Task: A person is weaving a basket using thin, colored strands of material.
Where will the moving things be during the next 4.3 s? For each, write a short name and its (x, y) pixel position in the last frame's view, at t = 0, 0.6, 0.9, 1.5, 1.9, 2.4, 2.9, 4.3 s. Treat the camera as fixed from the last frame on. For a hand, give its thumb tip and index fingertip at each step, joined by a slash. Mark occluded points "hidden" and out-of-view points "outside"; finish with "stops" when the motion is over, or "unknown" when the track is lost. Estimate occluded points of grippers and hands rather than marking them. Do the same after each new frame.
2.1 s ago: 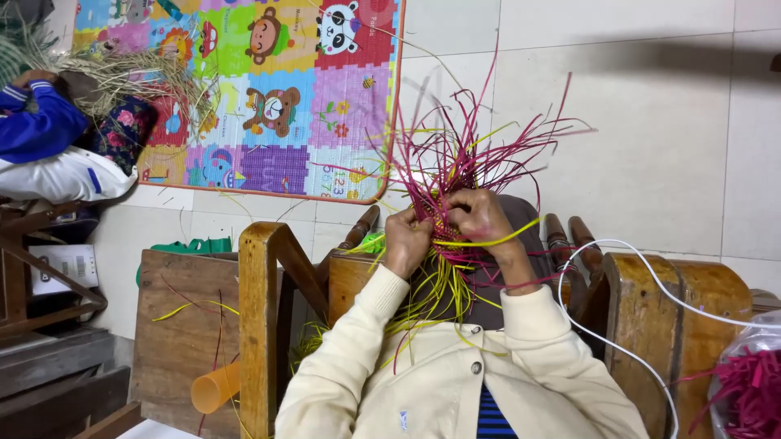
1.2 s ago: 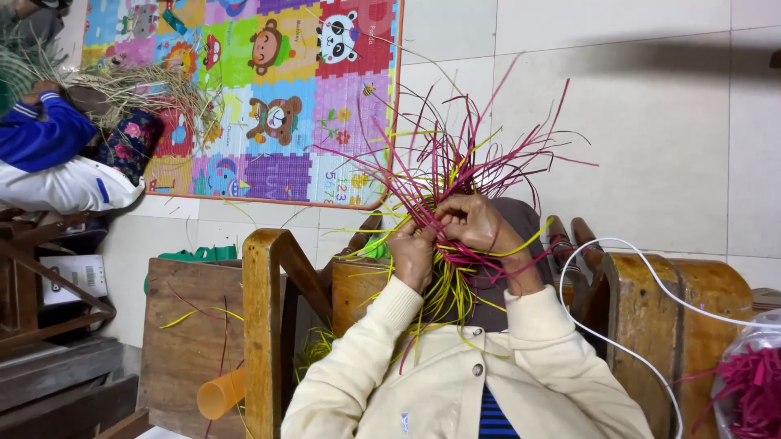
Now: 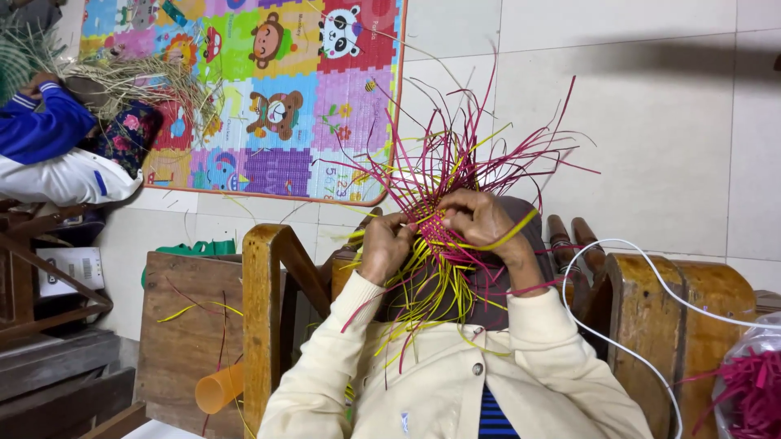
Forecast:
left hand: (415, 227)/(417, 227) (414, 230)/(417, 225) (414, 231)/(421, 230) (417, 229)/(426, 228) (414, 228)/(419, 232) (422, 222)/(423, 221) (425, 224)/(426, 225) (433, 224)/(435, 229)
right hand: (444, 221)/(437, 206) (413, 228)/(414, 223) (420, 216)/(427, 216) (428, 223)/(424, 219) (424, 230)/(420, 229) (431, 215)/(432, 212) (433, 211)/(443, 216) (431, 211)/(421, 207)

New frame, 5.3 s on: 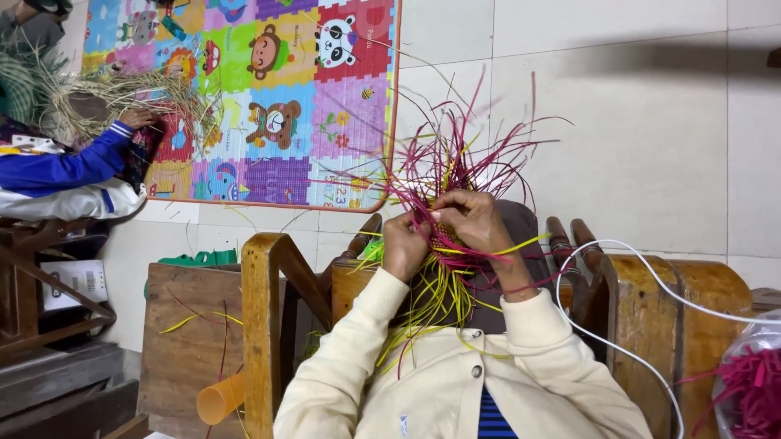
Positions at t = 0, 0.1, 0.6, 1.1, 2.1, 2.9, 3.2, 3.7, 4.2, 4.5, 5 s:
left hand: (430, 222)/(434, 226) (432, 224)/(436, 225) (434, 223)/(442, 219) (430, 236)/(431, 242) (434, 224)/(427, 218) (430, 205)/(420, 219) (421, 232)/(417, 229) (412, 237)/(416, 233) (414, 239)/(421, 233) (414, 234)/(421, 236) (417, 233)/(423, 229)
right hand: (436, 212)/(435, 212) (441, 215)/(438, 211) (441, 213)/(435, 213) (437, 233)/(424, 244) (440, 222)/(432, 215) (400, 334)/(397, 316) (440, 227)/(434, 215) (420, 233)/(417, 224) (427, 219)/(420, 220) (426, 235)/(420, 240) (424, 235)/(423, 212)

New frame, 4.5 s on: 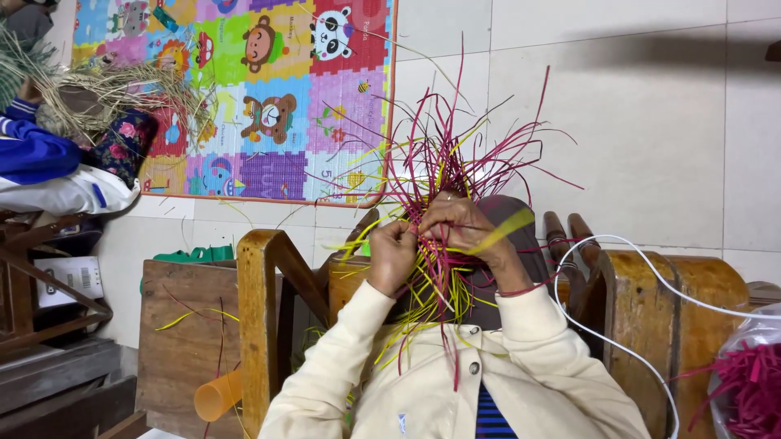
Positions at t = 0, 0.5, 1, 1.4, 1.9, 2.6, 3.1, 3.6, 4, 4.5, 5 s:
left hand: (412, 230)/(419, 231) (415, 229)/(421, 225) (419, 230)/(425, 232) (416, 224)/(421, 226) (417, 224)/(421, 219) (426, 221)/(432, 219) (432, 224)/(442, 221) (430, 220)/(440, 221) (433, 228)/(433, 222) (435, 213)/(442, 209) (436, 222)/(436, 229)
right hand: (424, 231)/(418, 237) (422, 231)/(421, 207) (420, 231)/(426, 233) (417, 216)/(417, 215) (424, 217)/(423, 211) (430, 215)/(430, 211) (434, 209)/(430, 214) (434, 226)/(433, 218) (436, 204)/(434, 208) (433, 212)/(430, 209) (447, 239)/(440, 254)

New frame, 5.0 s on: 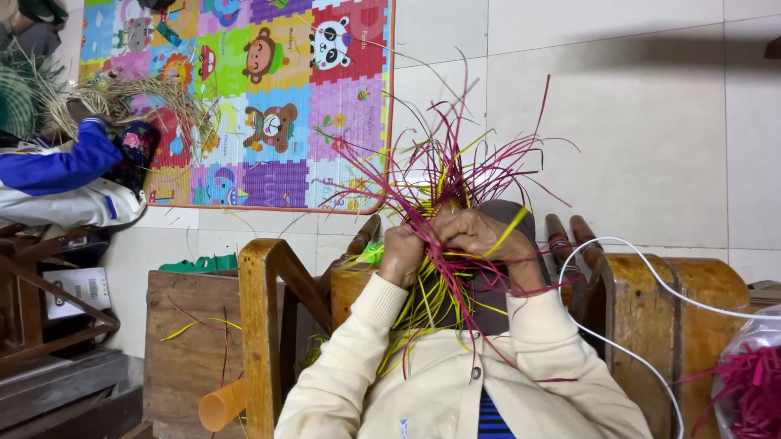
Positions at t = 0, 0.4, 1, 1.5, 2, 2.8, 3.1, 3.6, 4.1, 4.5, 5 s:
pink and yellow woven basket: (443, 232) (442, 231) (442, 228) (431, 226) (433, 230) (426, 238) (425, 235) (424, 233) (426, 233) (426, 232) (432, 240)
left hand: (433, 227)/(434, 234) (435, 217)/(427, 208) (423, 223)/(428, 214) (417, 226)/(411, 228) (412, 230)/(418, 231) (405, 239)/(410, 232) (407, 236)/(408, 229) (406, 234)/(413, 234) (415, 232)/(420, 230) (414, 232)/(417, 231) (408, 231)/(415, 227)
right hand: (442, 244)/(436, 259) (438, 227)/(435, 222) (430, 230)/(426, 225) (412, 282)/(405, 262) (439, 206)/(440, 196) (418, 234)/(415, 226) (419, 236)/(413, 225) (418, 239)/(414, 223) (410, 232)/(412, 224) (409, 237)/(406, 227) (417, 233)/(411, 229)

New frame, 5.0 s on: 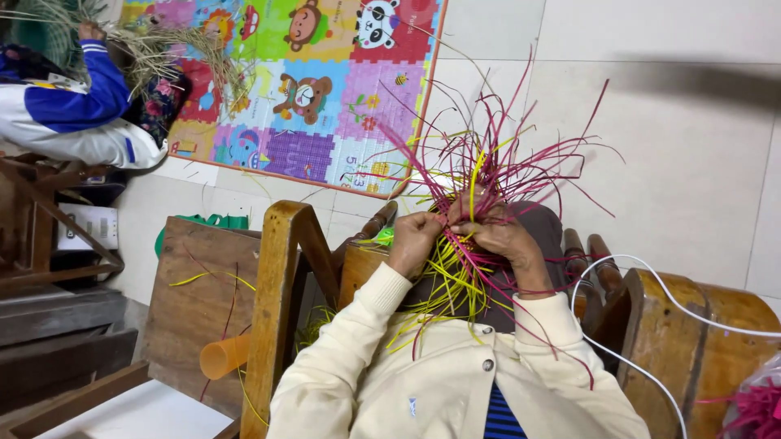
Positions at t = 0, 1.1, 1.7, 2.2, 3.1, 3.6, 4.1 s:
pink and yellow woven basket: (461, 232) (463, 224) (467, 223) (470, 222) (473, 226) stops
left hand: (437, 219)/(444, 217) (447, 216)/(457, 220) (447, 217)/(459, 211) (461, 214)/(459, 225) (460, 215)/(462, 220) (457, 214)/(467, 207) (462, 215)/(466, 213)
right hand: (450, 222)/(444, 217) (448, 220)/(451, 215) (454, 210)/(454, 205) (453, 210)/(453, 204) (463, 215)/(460, 209) (464, 209)/(466, 208) (470, 203)/(472, 208)

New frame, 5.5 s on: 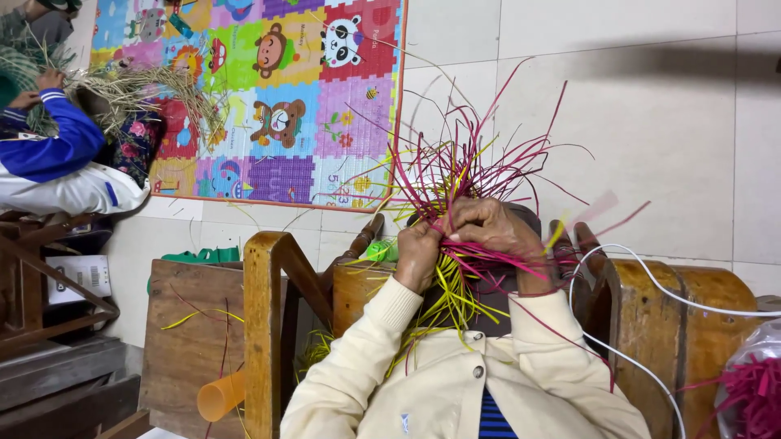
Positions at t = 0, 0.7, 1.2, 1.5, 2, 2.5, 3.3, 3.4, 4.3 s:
left hand: (443, 220)/(452, 227) (454, 214)/(448, 210) (450, 221)/(443, 217) (452, 220)/(445, 213) (448, 216)/(436, 211) (449, 221)/(446, 214) (448, 202)/(436, 217) (444, 223)/(436, 227) (415, 232)/(427, 229)
right hand: (445, 236)/(452, 241) (449, 221)/(441, 203) (447, 222)/(442, 215) (448, 223)/(445, 214) (451, 215)/(446, 211) (446, 221)/(440, 213) (421, 346)/(397, 324) (429, 317)/(406, 300) (423, 224)/(416, 223)

